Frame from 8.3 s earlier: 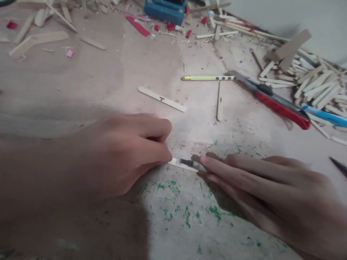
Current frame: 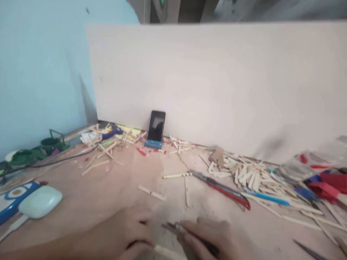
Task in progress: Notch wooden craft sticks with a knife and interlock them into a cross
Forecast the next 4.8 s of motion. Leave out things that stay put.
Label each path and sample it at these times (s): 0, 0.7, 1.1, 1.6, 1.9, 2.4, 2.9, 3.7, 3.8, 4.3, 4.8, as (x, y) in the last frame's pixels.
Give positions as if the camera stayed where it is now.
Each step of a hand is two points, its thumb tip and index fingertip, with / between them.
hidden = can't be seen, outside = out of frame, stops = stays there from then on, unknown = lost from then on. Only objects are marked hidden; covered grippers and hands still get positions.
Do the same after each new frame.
small craft knife: hidden (176, 224) (171, 246) (170, 248) (170, 247) (173, 238) (173, 236) (174, 235) stops
left hand: (157, 245)/(148, 251) (149, 233)/(149, 254) stops

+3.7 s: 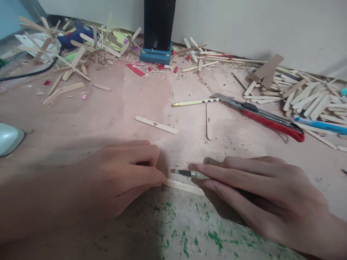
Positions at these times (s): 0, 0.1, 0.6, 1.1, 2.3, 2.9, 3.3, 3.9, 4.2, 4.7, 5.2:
small craft knife: (192, 174) (193, 174) (192, 173) (192, 173) (193, 171) (193, 172) (193, 172) (193, 172) (193, 171) (193, 172) (194, 181)
right hand: (206, 180)/(192, 169) (208, 181)/(193, 170) (208, 181)/(192, 170) (207, 178)/(192, 168) (208, 177)/(193, 168) (207, 177)/(192, 167) (209, 176)/(194, 168) (208, 175)/(194, 167) (206, 175)/(191, 167) (209, 176)/(194, 167) (212, 189)/(191, 177)

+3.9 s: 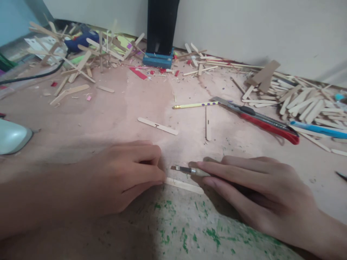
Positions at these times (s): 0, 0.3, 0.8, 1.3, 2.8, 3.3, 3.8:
small craft knife: (192, 171) (192, 171) (193, 171) (194, 180) (188, 182) hidden hidden
right hand: (207, 174)/(193, 167) (205, 174)/(191, 166) (208, 175)/(193, 166) (211, 187)/(191, 176) (208, 191)/(188, 179) unknown

